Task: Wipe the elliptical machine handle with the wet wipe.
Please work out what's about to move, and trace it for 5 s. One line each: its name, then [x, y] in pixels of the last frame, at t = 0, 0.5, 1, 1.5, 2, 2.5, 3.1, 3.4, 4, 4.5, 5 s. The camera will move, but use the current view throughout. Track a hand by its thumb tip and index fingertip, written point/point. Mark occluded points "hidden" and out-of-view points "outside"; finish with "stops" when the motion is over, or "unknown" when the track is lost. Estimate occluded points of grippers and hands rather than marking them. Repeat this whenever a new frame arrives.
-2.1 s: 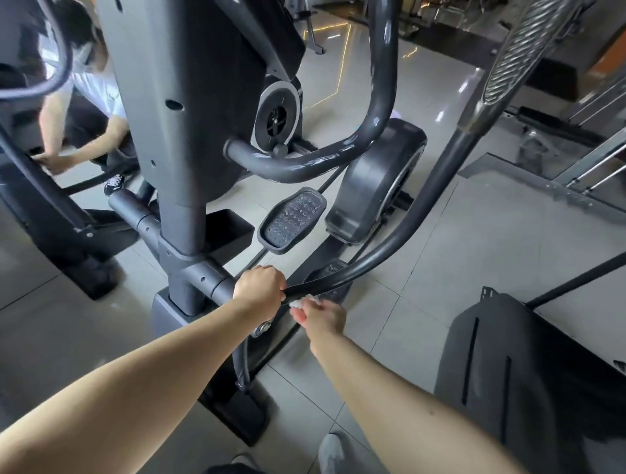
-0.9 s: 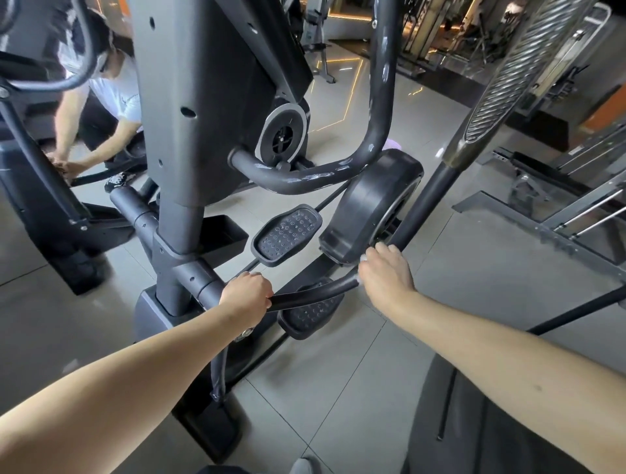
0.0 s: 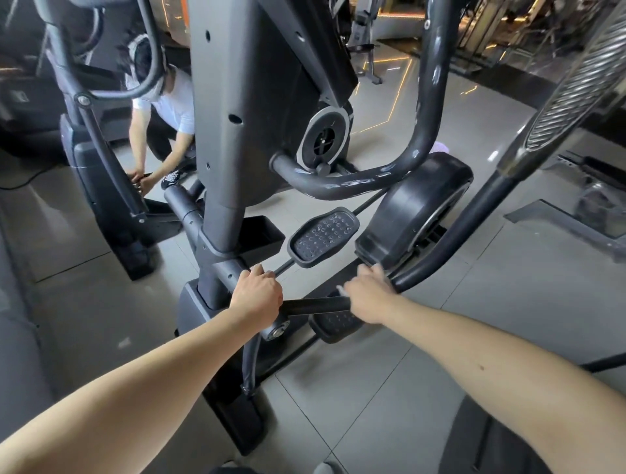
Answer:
white wet wipe: [341, 290] [347, 294] [352, 297] [346, 302] [414, 287] [351, 307] [331, 304] [331, 292] [306, 274] [310, 296] [308, 285]
left hand: [277, 289]/[275, 293] [282, 292]/[281, 297] [305, 297]/[302, 295] [305, 296]/[301, 291] [346, 296]/[352, 288] [311, 288]/[318, 291] [309, 298]/[315, 293] [321, 293]/[322, 302] [291, 264]/[295, 268] [309, 272]/[307, 277] [290, 279]/[285, 276]
right hand: [357, 293]/[346, 295] [329, 299]/[314, 301] [370, 302]/[362, 299] [347, 303]/[345, 297] [414, 293]/[419, 282] [345, 307]/[348, 316] [320, 297]/[322, 305] [321, 286]/[323, 297] [313, 282]/[319, 269] [320, 282]/[311, 291] [308, 285]/[307, 270]

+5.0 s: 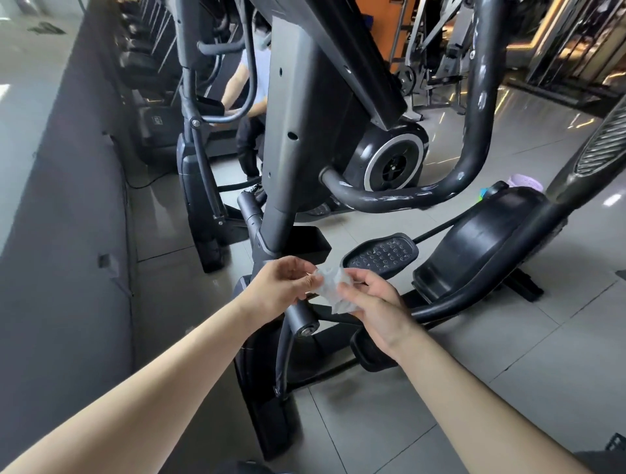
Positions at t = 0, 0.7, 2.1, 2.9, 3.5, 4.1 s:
white wet wipe: [335, 288] [320, 311] [208, 227] [223, 166] [242, 122] [251, 50]
left hand: [320, 279]/[316, 276] [300, 287]/[302, 304] [202, 235]/[204, 239] [215, 165]/[214, 163] [240, 121]/[242, 120] [247, 48]/[247, 44]
right hand: [334, 287]/[338, 275] [317, 302]/[317, 295] [210, 225]/[210, 219] [218, 173]/[226, 162] [237, 124]/[245, 120] [249, 59]/[255, 50]

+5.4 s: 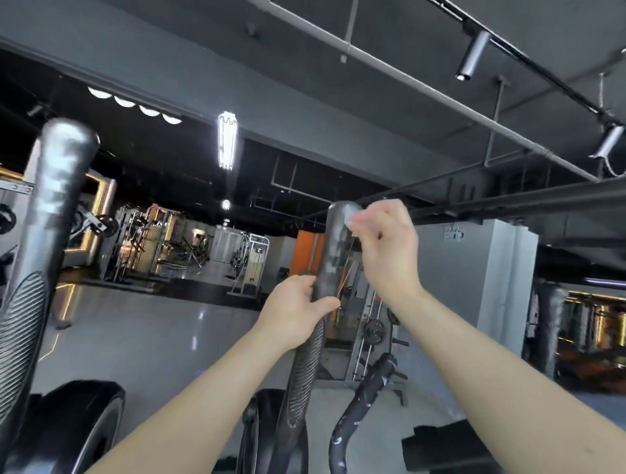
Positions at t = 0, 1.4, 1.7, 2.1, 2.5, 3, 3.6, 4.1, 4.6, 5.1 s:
white wet wipe: [352, 224] [294, 293] [299, 267] [302, 278] [308, 326] [337, 274] [345, 238] [318, 322] [318, 310] [303, 332]
left hand: [338, 300]/[331, 299] [304, 335]/[307, 322] [302, 336]/[304, 323] [300, 352]/[308, 343] [304, 348]/[307, 338] [307, 316]/[304, 298] [309, 308]/[302, 290] [302, 318]/[305, 305] [293, 348]/[299, 337] [283, 363]/[294, 353]
right hand: [360, 229]/[354, 229] [336, 269]/[332, 299] [338, 266]/[332, 273] [336, 274]/[321, 289] [316, 349]/[295, 339] [332, 277]/[339, 276] [349, 234]/[350, 232] [316, 325]/[320, 325] [315, 304]/[319, 306] [306, 327]/[309, 335]

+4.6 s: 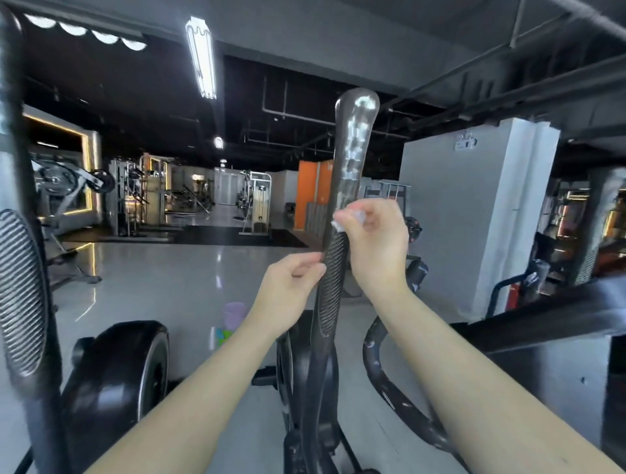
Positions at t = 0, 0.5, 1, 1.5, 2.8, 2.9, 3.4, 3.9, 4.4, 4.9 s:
white wet wipe: [344, 221] [329, 247] [325, 340] [319, 353] [322, 357] [321, 339] [322, 349] [316, 357] [309, 309] [311, 323]
left hand: [320, 265]/[325, 254] [311, 281]/[321, 271] [295, 318]/[316, 300] [295, 338]/[318, 319] [298, 340]/[315, 319] [295, 340]/[312, 321] [294, 344]/[314, 325] [306, 337]/[312, 324] [303, 317]/[308, 304] [307, 337]/[311, 334]
right hand: [340, 215]/[345, 217] [332, 242]/[337, 250] [323, 342]/[322, 345] [318, 355]/[321, 359] [323, 358]/[330, 372] [323, 338]/[330, 357] [324, 339]/[329, 353] [328, 347]/[328, 347] [353, 336]/[343, 325] [349, 342]/[338, 330]

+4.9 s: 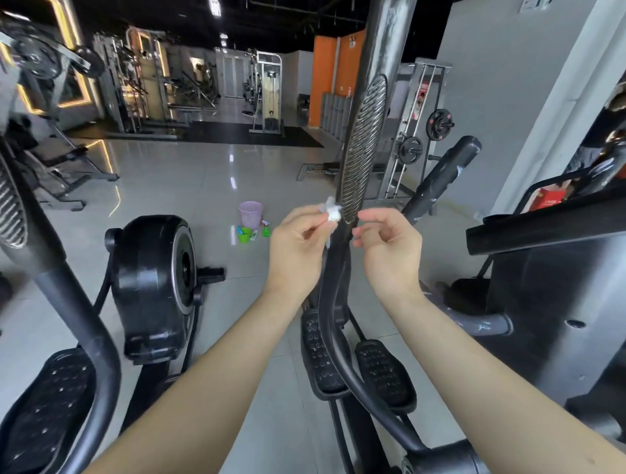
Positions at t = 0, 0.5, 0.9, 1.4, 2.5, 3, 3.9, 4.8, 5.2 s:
white wet wipe: [332, 210] [331, 231] [328, 238] [329, 275] [330, 287] [360, 248] [334, 266] [346, 255] [335, 263]
left hand: [327, 224]/[332, 222] [317, 237]/[345, 225] [323, 244]/[331, 233] [332, 276]/[334, 276] [349, 220]/[350, 207] [348, 220]/[347, 205] [334, 241]/[339, 230] stops
right hand: [374, 231]/[362, 218] [369, 246]/[358, 233] [366, 264]/[352, 249] [346, 284]/[342, 280] [327, 291]/[320, 298] [359, 248]/[351, 244] [338, 265]/[337, 261] [352, 262]/[344, 265] [333, 263]/[330, 252]

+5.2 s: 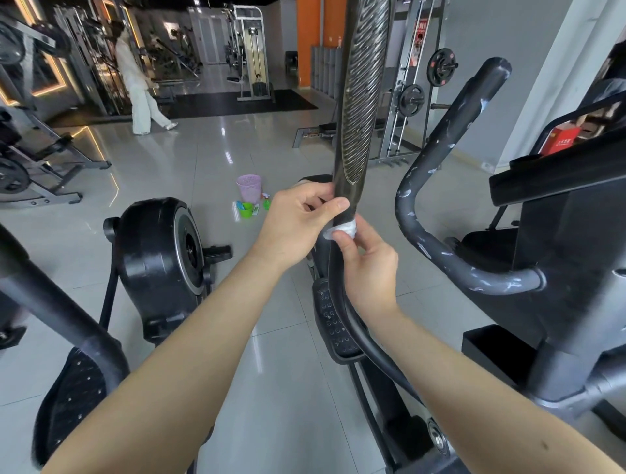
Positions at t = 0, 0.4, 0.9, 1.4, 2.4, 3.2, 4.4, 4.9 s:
white wet wipe: [342, 231] [338, 250] [339, 297] [346, 314] [432, 396] [339, 306] [310, 219] [317, 231]
left hand: [340, 201]/[346, 195] [341, 201]/[345, 193] [338, 232]/[337, 221] [335, 262]/[333, 254] [369, 347]/[360, 348] [319, 310]/[330, 302] [304, 213]/[303, 211] [312, 226]/[315, 227]
right hand: [341, 231]/[336, 220] [337, 247]/[331, 253] [332, 300]/[337, 309] [340, 317]/[343, 319] [427, 409]/[440, 405] [325, 309]/[340, 313] [362, 229]/[356, 213] [358, 237]/[347, 216]

